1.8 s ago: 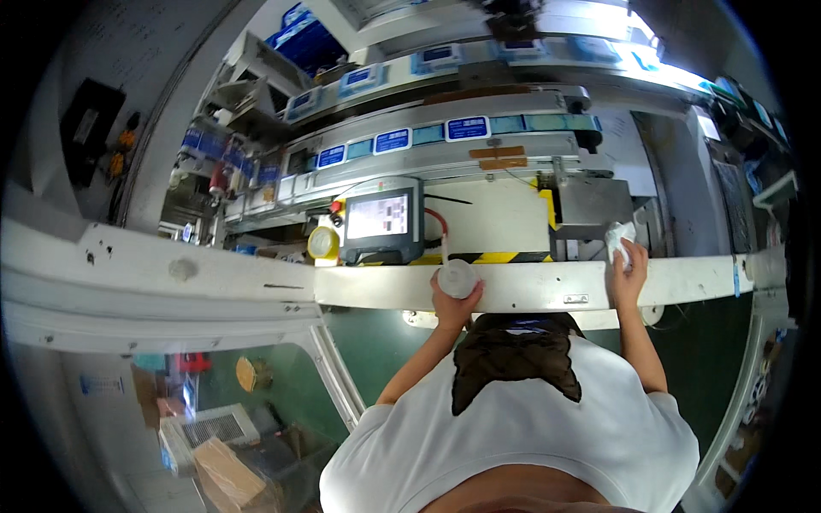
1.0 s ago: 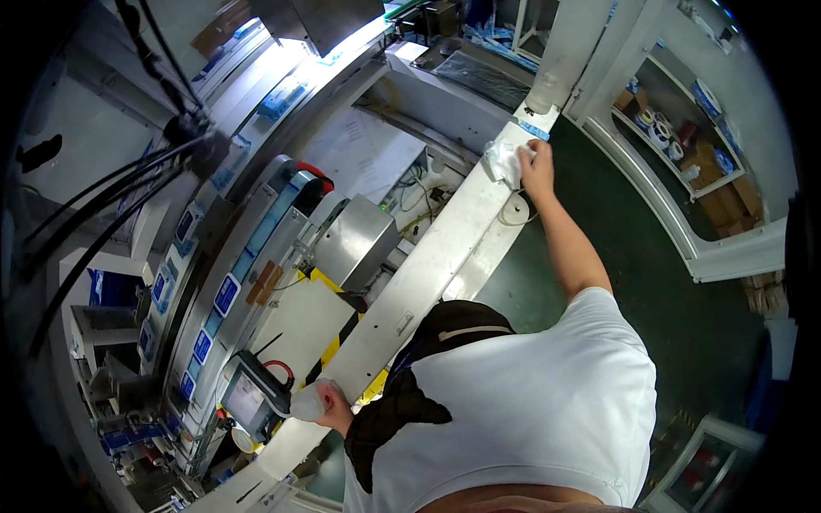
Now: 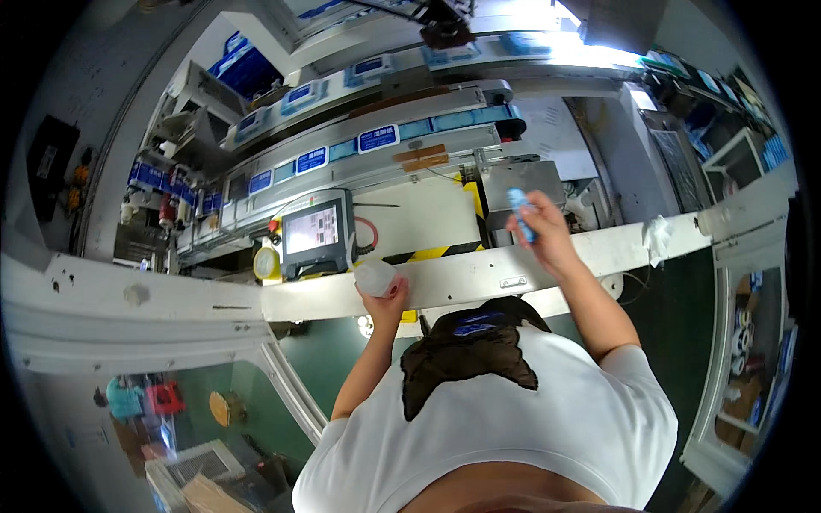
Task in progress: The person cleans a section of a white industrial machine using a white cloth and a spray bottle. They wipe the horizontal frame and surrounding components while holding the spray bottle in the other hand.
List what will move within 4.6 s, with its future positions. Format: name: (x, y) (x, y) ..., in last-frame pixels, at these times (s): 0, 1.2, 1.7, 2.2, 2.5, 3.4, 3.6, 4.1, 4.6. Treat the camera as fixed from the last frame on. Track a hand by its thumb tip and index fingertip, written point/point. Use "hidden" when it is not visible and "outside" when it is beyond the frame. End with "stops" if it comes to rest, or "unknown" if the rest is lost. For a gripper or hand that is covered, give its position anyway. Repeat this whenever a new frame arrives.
translucent squeeze bottle with red face print: (376, 278) (262, 278) (262, 263) stops
blue utility knife: (521, 215) (435, 249) stops
left hand: (406, 279)/(375, 271) (279, 277)/(255, 283) (279, 266)/(258, 268) stops
right hand: (528, 208)/(524, 205) (446, 256)/(446, 238) (447, 255)/(449, 240) stops

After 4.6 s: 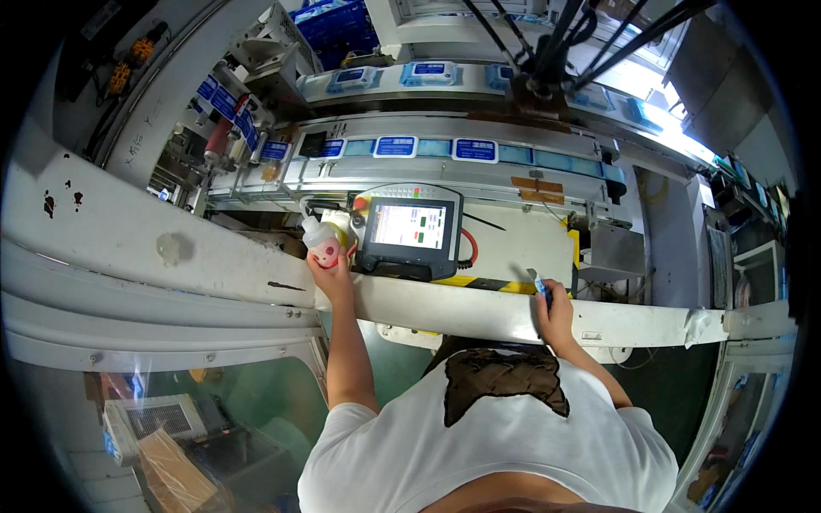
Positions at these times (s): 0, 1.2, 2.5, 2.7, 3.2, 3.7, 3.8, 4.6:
translucent squeeze bottle with red face print: (322, 244) (323, 243) (324, 242) (324, 242) (325, 242) (325, 241) (325, 239) (318, 177)
left hand: (342, 249)/(314, 245) (343, 248)/(316, 244) (344, 249)/(318, 244) (344, 249)/(318, 244) (344, 249)/(319, 243) (344, 250)/(320, 243) (343, 246)/(321, 240) (334, 186)/(311, 186)

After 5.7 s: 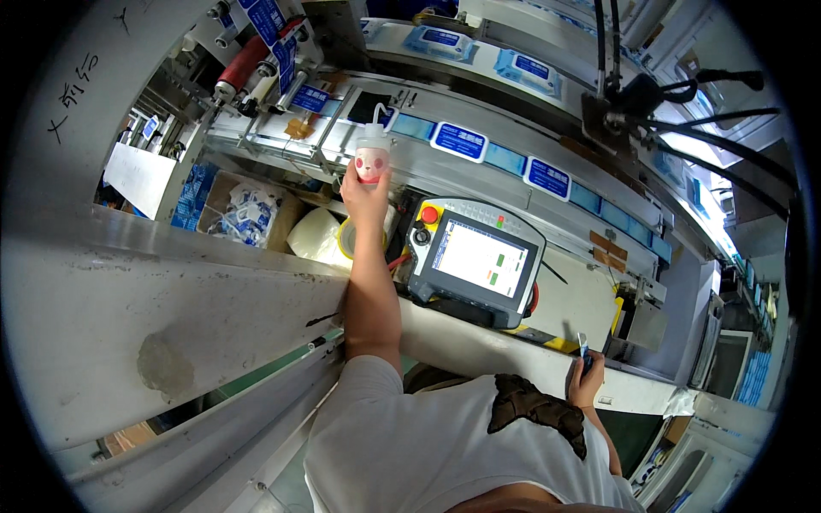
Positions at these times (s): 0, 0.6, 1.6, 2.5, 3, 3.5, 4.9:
translucent squeeze bottle with red face print: (372, 155) (367, 156) (429, 165) (558, 324) (594, 361) (642, 334) (672, 296)
blue utility knife: (585, 351) (585, 351) (527, 277) (632, 334) (653, 288) (662, 264) (652, 267)
left hand: (389, 171)/(359, 159) (384, 170)/(351, 160) (427, 186)/(410, 162) (532, 327)/(515, 297) (568, 362)/(552, 340) (616, 341)/(604, 317) (649, 294)/(639, 275)
right hand: (583, 359)/(589, 353) (582, 360)/(589, 353) (529, 295)/(533, 283) (627, 336)/(632, 328) (648, 291)/(652, 280) (657, 267)/(659, 258) (652, 268)/(647, 263)

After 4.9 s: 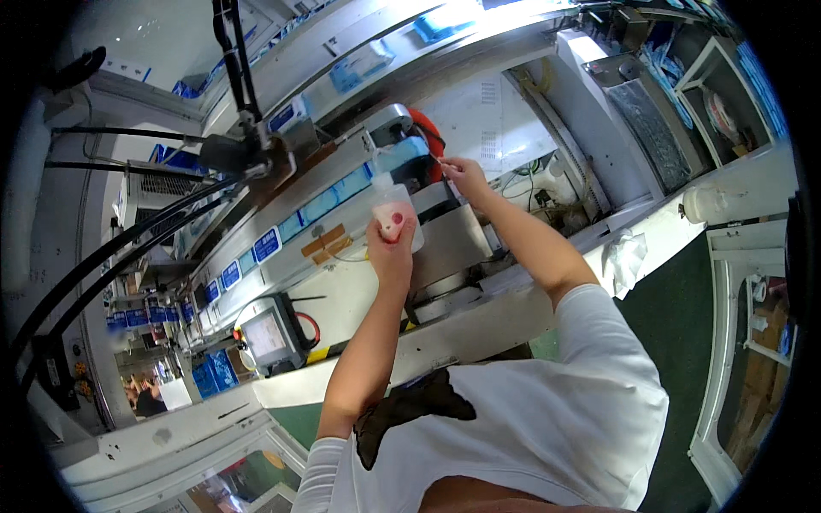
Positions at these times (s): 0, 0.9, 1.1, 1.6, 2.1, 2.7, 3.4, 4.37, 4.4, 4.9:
translucent squeeze bottle with red face print: (394, 213) (343, 371) (330, 381) (332, 382) (332, 382) (332, 382) (332, 382) (336, 384) (336, 382) (336, 377)
crumpled white cloth: (625, 262) (625, 262) (625, 262) (625, 262) (625, 262) (625, 262) (622, 264) (506, 275) (503, 274) (497, 271)
blue utility knife: (439, 162) (620, 252) (635, 275) (626, 277) (652, 281) (675, 234) stops
left hand: (409, 218)/(385, 214) (359, 361)/(325, 356) (345, 366)/(310, 368) (348, 372)/(316, 381) (386, 372)/(369, 368) (398, 369)/(384, 366) (401, 378)/(389, 375) (372, 370)/(335, 376) (372, 367)/(336, 372) (372, 354)/(332, 359)
right hand: (444, 160)/(440, 159) (619, 261)/(625, 244) (633, 282)/(637, 268) (629, 286)/(628, 277) (658, 278)/(649, 275) (671, 242)/(683, 231) (625, 267)/(640, 252) (509, 270)/(512, 254) (507, 270)/(510, 255) (499, 264)/(511, 240)

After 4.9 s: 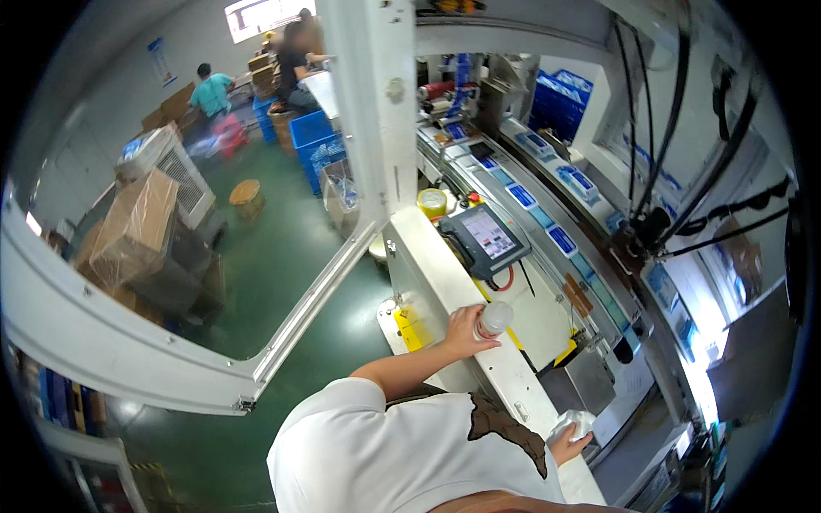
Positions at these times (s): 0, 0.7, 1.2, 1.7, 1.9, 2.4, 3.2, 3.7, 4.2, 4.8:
crumpled white cloth: (572, 426) (594, 422) (592, 421) (586, 425) (581, 426) (567, 428) (569, 434) (570, 433) (570, 434) (586, 428)
left hand: (496, 345)/(483, 307) (388, 375)/(384, 365) (199, 420)/(180, 376) unknown
right hand: (576, 426)/(589, 428) (592, 421)/(602, 428) (586, 423)/(600, 429) (583, 424)/(594, 430) (577, 427)/(588, 432) (565, 430)/(576, 432) (566, 436)/(577, 439) (565, 436)/(576, 440) (570, 436)/(578, 441) (586, 433)/(584, 421)

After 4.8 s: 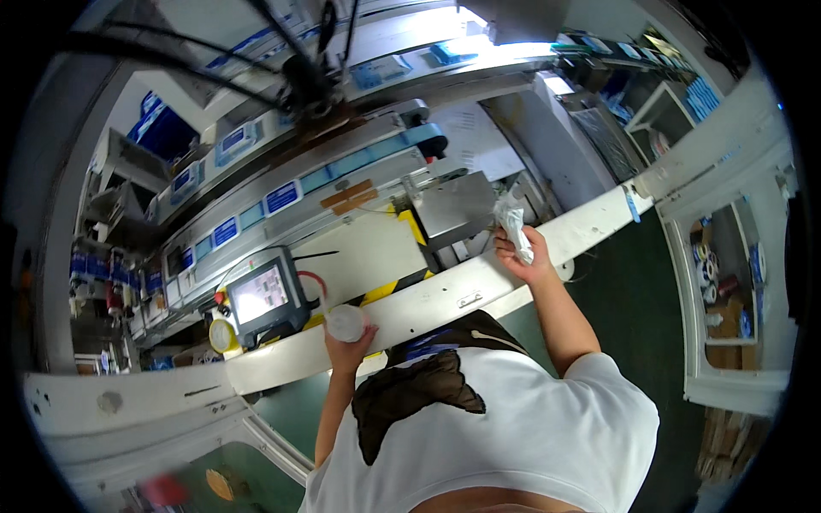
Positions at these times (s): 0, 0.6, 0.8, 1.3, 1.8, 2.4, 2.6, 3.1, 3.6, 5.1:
crumpled white cloth: (513, 223) (494, 230) stops
right hand: (520, 226)/(505, 225) (499, 235)/(508, 220) stops

